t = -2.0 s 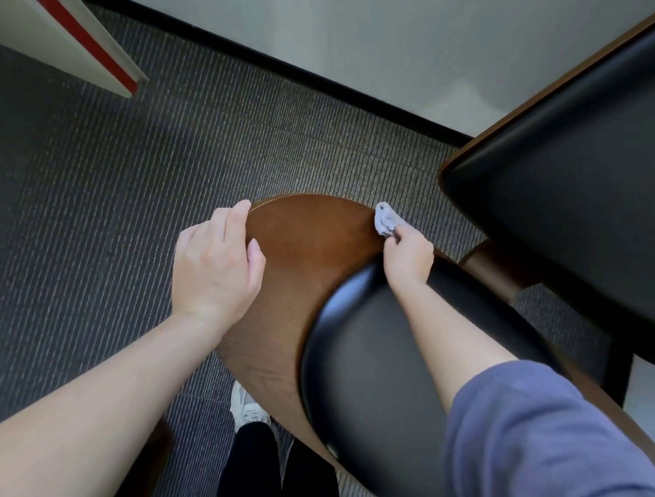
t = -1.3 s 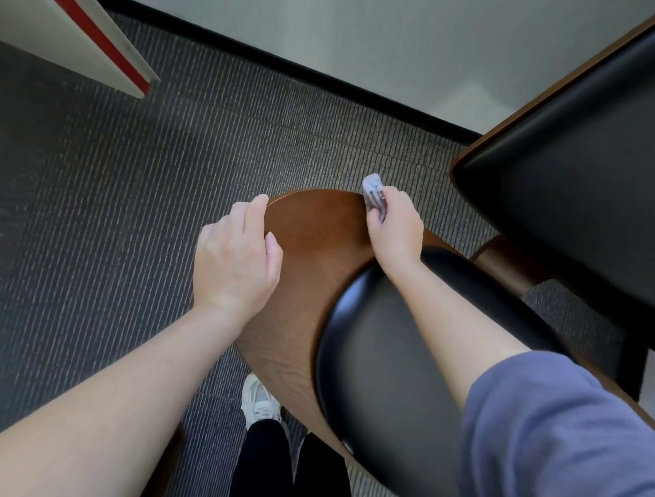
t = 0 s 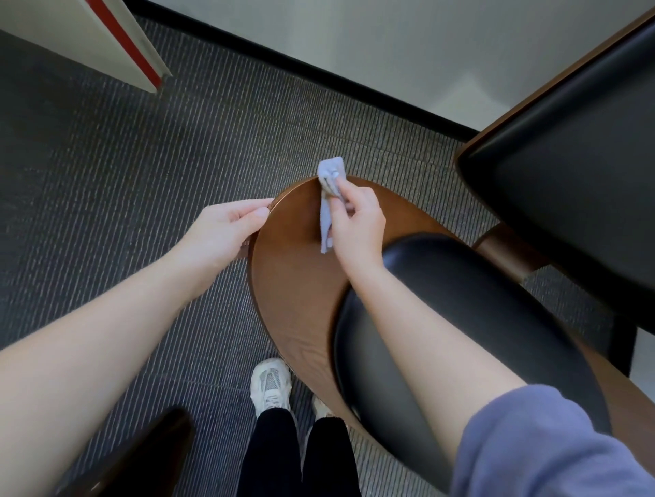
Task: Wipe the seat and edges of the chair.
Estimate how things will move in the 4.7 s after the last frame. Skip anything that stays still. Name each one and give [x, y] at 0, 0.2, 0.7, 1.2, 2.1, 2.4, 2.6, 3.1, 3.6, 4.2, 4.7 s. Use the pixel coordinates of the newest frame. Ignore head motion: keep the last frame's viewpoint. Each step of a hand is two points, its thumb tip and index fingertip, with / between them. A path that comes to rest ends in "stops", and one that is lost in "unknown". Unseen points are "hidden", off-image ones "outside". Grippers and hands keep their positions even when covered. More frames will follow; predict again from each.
light blue cleaning cloth: [330, 190] [306, 197] [290, 245] [271, 247] [294, 340] [290, 348] [312, 351] [331, 400] [290, 306] [316, 200] [296, 223]
left hand: [266, 210]/[289, 198] [264, 220]/[276, 211] [252, 243]/[263, 234] [248, 250]/[259, 238] [260, 249]/[254, 248] [260, 249]/[253, 255] [260, 248]/[254, 254] [258, 248]/[254, 253] [260, 251]/[255, 255] [267, 219]/[263, 236] [262, 215]/[266, 232]
right hand: [334, 197]/[331, 177] [308, 205]/[303, 188] [294, 251]/[285, 247] [277, 256]/[266, 248] [297, 344]/[289, 344] [295, 360]/[286, 358] [317, 364]/[311, 358] [346, 420]/[333, 413] [301, 325]/[290, 317] [324, 219]/[318, 198] [307, 237]/[301, 225]

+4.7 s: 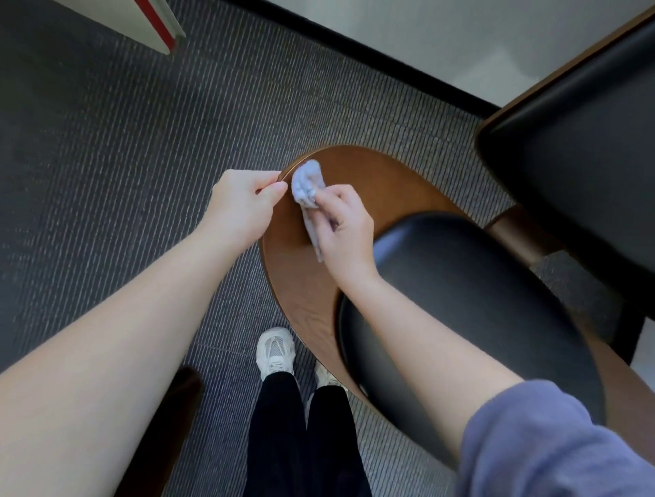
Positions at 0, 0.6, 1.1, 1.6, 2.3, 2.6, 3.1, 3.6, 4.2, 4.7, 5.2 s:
light blue cleaning cloth: [308, 193] [398, 173] [398, 185] [344, 183] [288, 252] [295, 241] [305, 320] [317, 336] [301, 249] [330, 213] [419, 198]
left hand: [275, 182]/[278, 200] [278, 179]/[295, 190] [278, 181]/[302, 186] [280, 180]/[296, 190] [281, 182]/[297, 192] [282, 185]/[283, 201] [279, 177]/[280, 184] [278, 180]/[277, 206] [278, 181]/[280, 209] [286, 174]/[284, 183] [290, 176]/[282, 183]
right hand: [318, 207]/[312, 195] [401, 178]/[394, 179] [407, 182]/[402, 191] [354, 196]/[348, 177] [310, 265]/[292, 252] [314, 259]/[297, 247] [321, 332]/[307, 327] [327, 347]/[321, 345] [320, 264]/[304, 250] [350, 230]/[331, 216] [428, 203]/[419, 201]

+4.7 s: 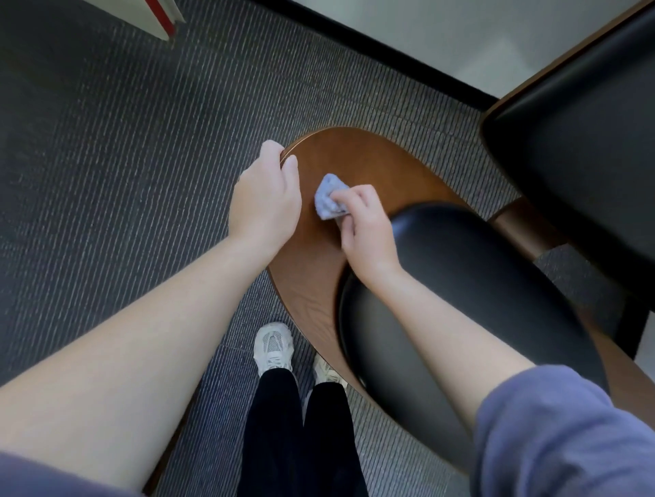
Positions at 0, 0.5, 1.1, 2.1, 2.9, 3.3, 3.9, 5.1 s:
light blue cleaning cloth: [331, 198] [421, 187] [387, 210] [390, 180] [332, 317] [398, 293] [494, 220] [474, 208]
left hand: [286, 153]/[284, 164] [289, 156]/[281, 164] [289, 158]/[280, 165] [285, 157]/[278, 164] [286, 155]/[273, 153] [303, 220]/[315, 147] [369, 301]/[399, 216] [372, 305]/[401, 213]
right hand: [351, 216]/[332, 202] [431, 193]/[421, 191] [397, 217]/[385, 222] [401, 192]/[394, 185] [331, 350]/[329, 358] [408, 311]/[389, 312] [514, 232]/[499, 219] [489, 214]/[472, 211]

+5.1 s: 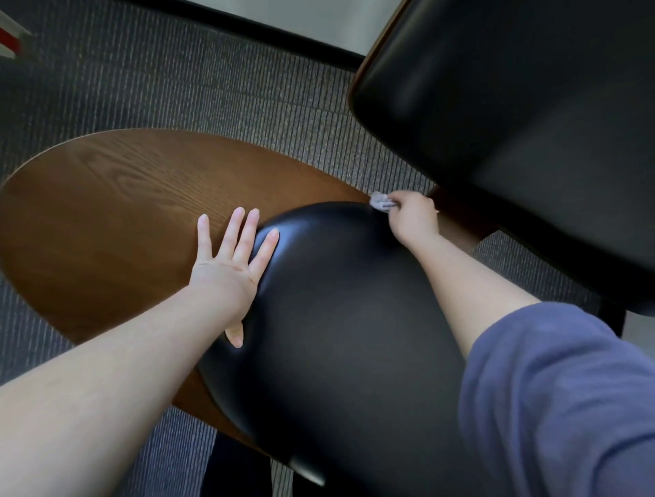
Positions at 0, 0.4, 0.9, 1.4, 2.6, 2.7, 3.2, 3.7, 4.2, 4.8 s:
light blue cleaning cloth: [383, 202] [405, 212] [324, 195] [269, 217] [237, 398] [243, 403] [285, 424] [208, 381] [193, 307] [160, 334]
left hand: [246, 339]/[264, 224] [246, 337]/[264, 224] [246, 338]/[264, 221] [172, 353]/[178, 258] [142, 371]/[94, 286] [141, 372]/[90, 288] [140, 370]/[72, 290] [107, 355]/[39, 293] [93, 347]/[46, 290] [64, 308]/[77, 292]
right hand: [400, 207]/[383, 205] [420, 218]/[405, 210] [335, 194]/[323, 194] [271, 232]/[261, 238] [244, 440]/[250, 432] [253, 444]/[258, 438] [312, 463]/[316, 461] [235, 415]/[218, 405] [219, 358]/[195, 325] [201, 370]/[160, 349]

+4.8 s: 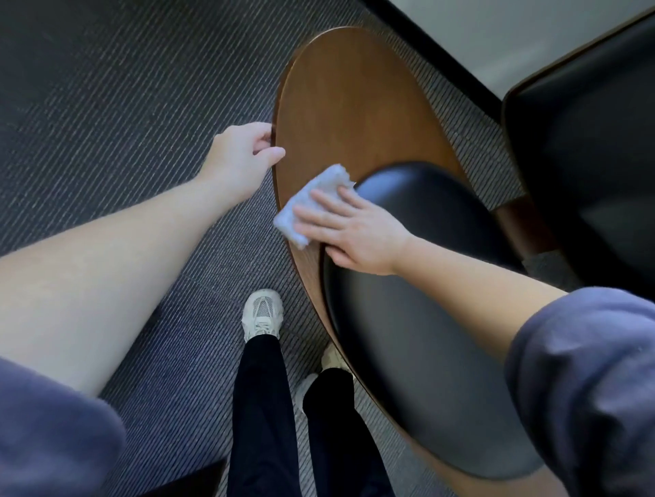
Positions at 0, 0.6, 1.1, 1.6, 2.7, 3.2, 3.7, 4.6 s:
light blue cleaning cloth: [312, 205] [311, 216] [323, 150] [315, 168] [400, 65] [422, 94] [366, 119] [425, 111]
left hand: [277, 147]/[284, 142] [276, 151]/[278, 159] [275, 139]/[285, 164] [277, 109]/[290, 142] [300, 83]/[280, 79] [292, 108]/[271, 83] [287, 113]/[268, 87] [285, 113]/[276, 85]
right hand: [333, 245]/[303, 218] [337, 253]/[303, 235] [323, 203]/[303, 164] [308, 221]/[293, 179] [376, 79]/[404, 48] [405, 96]/[428, 74] [341, 127]/[372, 99] [392, 111]/[429, 105]

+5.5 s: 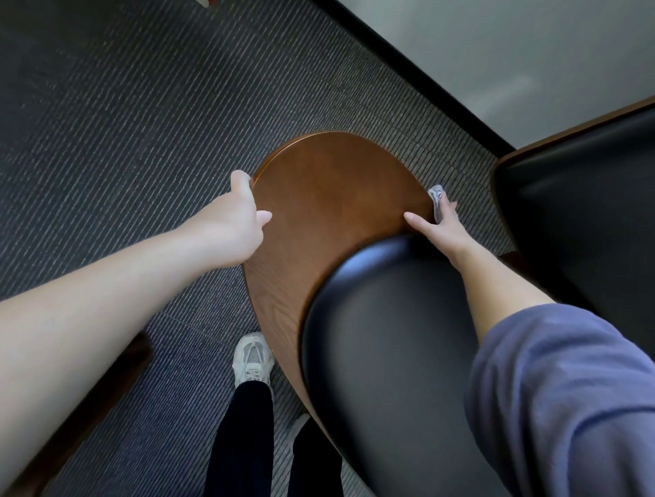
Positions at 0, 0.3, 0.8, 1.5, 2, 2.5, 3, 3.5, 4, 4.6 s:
light blue cleaning cloth: [437, 202] [437, 202] [405, 197] [312, 252] [272, 346] [322, 351] [348, 300] [350, 280] [443, 247] [468, 251]
left hand: [258, 210]/[245, 184] [259, 210]/[243, 185] [258, 213]/[243, 179] [265, 211]/[250, 191] [259, 281]/[255, 268] [266, 307]/[250, 284] [296, 310]/[286, 243] [307, 333]/[331, 255] stops
right hand: [403, 215]/[442, 194] [401, 217]/[444, 194] [335, 217]/[403, 184] [263, 319]/[305, 245] [271, 412]/[264, 345] [338, 409]/[330, 349] [355, 348]/[341, 311] [350, 316]/[338, 278] [438, 270]/[440, 238] [466, 263]/[473, 244]

